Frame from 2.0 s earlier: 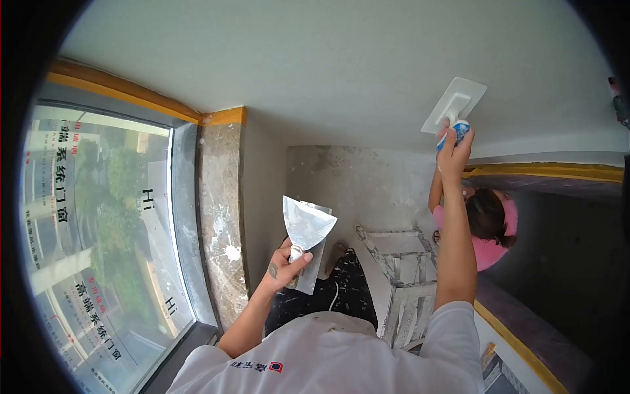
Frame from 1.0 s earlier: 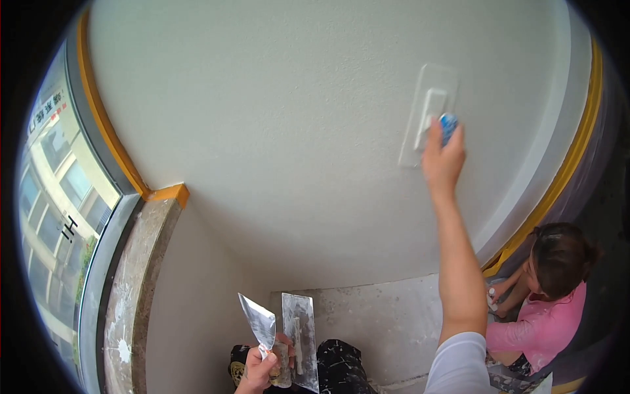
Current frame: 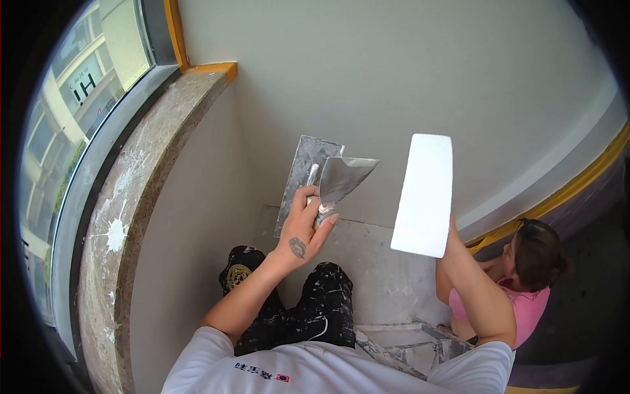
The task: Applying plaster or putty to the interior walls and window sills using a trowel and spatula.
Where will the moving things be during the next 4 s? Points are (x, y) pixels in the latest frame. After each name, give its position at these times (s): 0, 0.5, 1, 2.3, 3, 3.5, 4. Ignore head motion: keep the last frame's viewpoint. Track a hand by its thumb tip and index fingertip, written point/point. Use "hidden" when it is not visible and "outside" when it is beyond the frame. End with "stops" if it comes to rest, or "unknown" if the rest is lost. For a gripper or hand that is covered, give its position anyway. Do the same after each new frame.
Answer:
white plastic trowel with blue handle: (425, 195) (431, 205) (476, 193) (479, 77) (484, 78) (478, 75) (479, 84)
metal putty knife and steel trowel bunch: (325, 185) (332, 199) (376, 206) (345, 194) (343, 189) (344, 188) (338, 186)
left hand: (335, 218)/(329, 210) (328, 213)/(325, 209) (359, 216)/(358, 235) (326, 205)/(339, 217) (325, 202)/(335, 218) (327, 200)/(337, 214) (326, 204)/(331, 219)
right hand: (438, 195)/(422, 188) (441, 196)/(419, 189) (461, 199)/(449, 184) (489, 69)/(481, 82) (493, 75)/(485, 87) (486, 69)/(480, 81) (489, 86)/(482, 93)

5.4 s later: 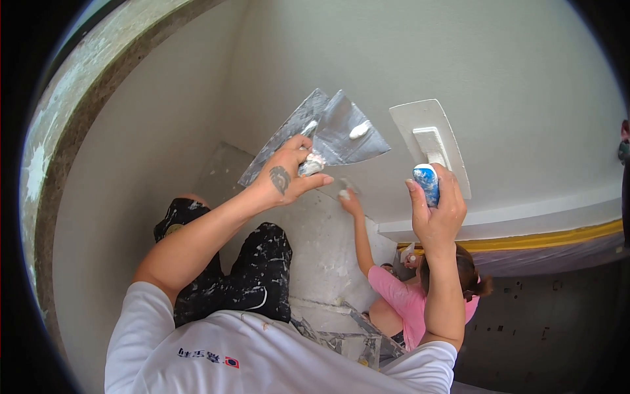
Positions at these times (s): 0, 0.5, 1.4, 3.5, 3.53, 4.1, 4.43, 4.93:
white plastic trowel with blue handle: (431, 150) (523, 112) (398, 209) (315, 99) (302, 89) (254, 108) (268, 137) (291, 162)
metal putty knife and steel trowel bunch: (325, 138) (327, 152) (326, 181) (266, 176) (267, 175) (252, 188) (241, 190) (246, 184)
left hand: (328, 184)/(312, 176) (322, 192)/(314, 178) (307, 223)/(314, 216) (275, 215)/(272, 219) (274, 216)/(271, 218) (264, 222)/(247, 230) (251, 214)/(233, 231) (257, 204)/(236, 226)
right hand: (405, 182)/(427, 166) (530, 116)/(522, 119) (434, 208)/(413, 205) (287, 119)/(296, 110) (277, 113)/(287, 104) (239, 119)/(251, 109) (261, 150)/(269, 140) (282, 173)/(289, 164)

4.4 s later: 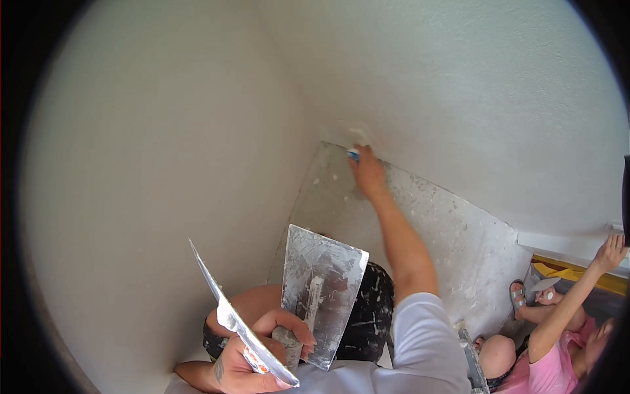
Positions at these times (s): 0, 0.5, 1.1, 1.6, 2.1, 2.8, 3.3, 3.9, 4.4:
white plastic trowel with blue handle: (355, 139) (396, 164) (352, 204) (203, 301) (189, 269) (190, 331) (217, 171) outside hidden
metal putty knife and steel trowel bunch: (283, 315) (288, 311) (318, 355) (304, 347) (289, 338) (248, 358) (249, 356) (241, 331) (251, 337)
left hand: (288, 380)/(274, 383) (293, 375)/(278, 376) outside/(346, 377) outside/(338, 366) outside/(332, 363) outside/(300, 390) outside/(294, 385) (271, 379)/(285, 352) (254, 359)/(282, 343)
right hand: (350, 159)/(357, 144) (387, 180)/(393, 166) (348, 227)/(356, 205) (238, 316)/(212, 303) (216, 297)/(195, 280) (216, 346)/(199, 333) (239, 212)/(248, 168) (217, 17)/outside unknown

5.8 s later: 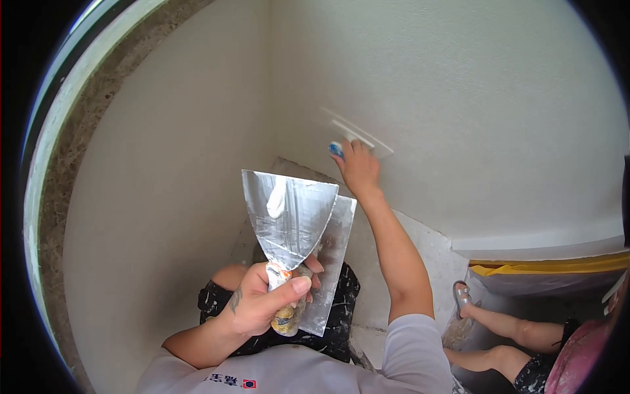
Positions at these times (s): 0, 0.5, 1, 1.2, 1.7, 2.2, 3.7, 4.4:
white plastic trowel with blue handle: (352, 136) (319, 134) (331, 52) (292, 103) (294, 154) (370, 197) (492, 183) (420, 232)
metal putty knife and steel trowel bunch: (297, 241) (290, 240) (294, 243) (269, 249) (276, 253) (291, 245) (298, 248) (340, 223)
left hand: (301, 285)/(305, 288) (307, 292)/(309, 297) (304, 292)/(308, 294) (285, 294)/(273, 310) (275, 280)/(265, 306) (284, 275)/(280, 299) (284, 272)/(270, 292) (342, 254)/(345, 250)
right hand: (340, 157)/(352, 140) (311, 146)/(321, 132) (304, 76)/(322, 65) (272, 118)/(289, 104) (286, 167)/(295, 158) (380, 206)/(373, 205) (492, 198)/(486, 199) (426, 232)/(422, 237)

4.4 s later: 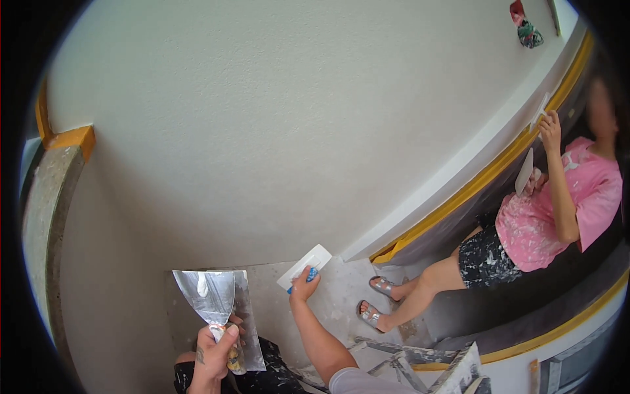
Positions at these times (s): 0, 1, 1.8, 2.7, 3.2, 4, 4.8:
white plastic trowel with blue handle: (304, 269) (413, 216) (543, 63) (528, 86) (528, 89) (477, 136) (461, 150)
metal putty knife and steel trowel bunch: (220, 308) (244, 270) (341, 130) (374, 113) (360, 135) (362, 161) (315, 200)
left hand: (233, 328)/(237, 323) (292, 318)/(294, 324) (355, 158)/(335, 172) (393, 126)/(377, 135) (376, 148)/(360, 160) (384, 181)/(369, 189) (326, 223)/(318, 228)
right hand: (308, 266)/(309, 272) (447, 212)/(423, 217) (541, 59)/(537, 66) (520, 81)/(520, 89) (516, 85)/(517, 93) (468, 133)/(473, 137) (445, 147)/(453, 149)

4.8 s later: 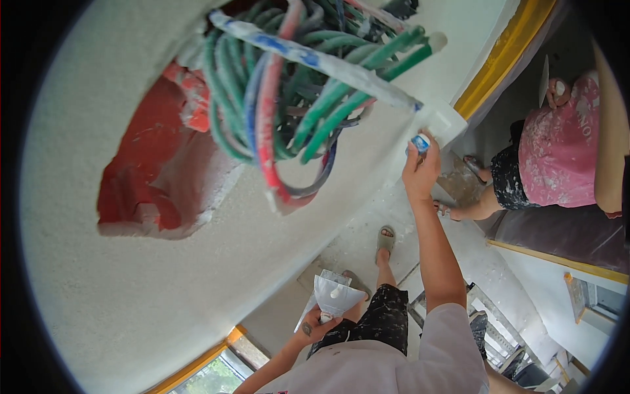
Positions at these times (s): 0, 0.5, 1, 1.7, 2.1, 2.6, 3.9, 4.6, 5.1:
white plastic trowel with blue handle: (434, 131) (430, 168) (407, 192) (410, 252) (412, 255) (418, 220) (417, 130) (420, 140) (411, 146)
metal putty knife and steel trowel bunch: (332, 298) (332, 299) (324, 297) (330, 298) (317, 307) (310, 315) (330, 308) (337, 305) (342, 308)
left hand: (339, 320)/(339, 313) (338, 317)/(336, 308) (332, 317)/(330, 307) (335, 321)/(335, 309) (325, 329)/(327, 319) (321, 332)/(322, 327) (341, 312)/(344, 311) (346, 307)/(351, 307) (347, 304)/(352, 305)
right hand: (410, 147)/(424, 135) (411, 174)/(420, 165) (395, 205)/(404, 195) (395, 262)/(404, 257) (407, 270)/(419, 261) (427, 229)/(417, 213) (423, 127)/(409, 123) (425, 139)/(413, 134) (417, 145)/(406, 139)

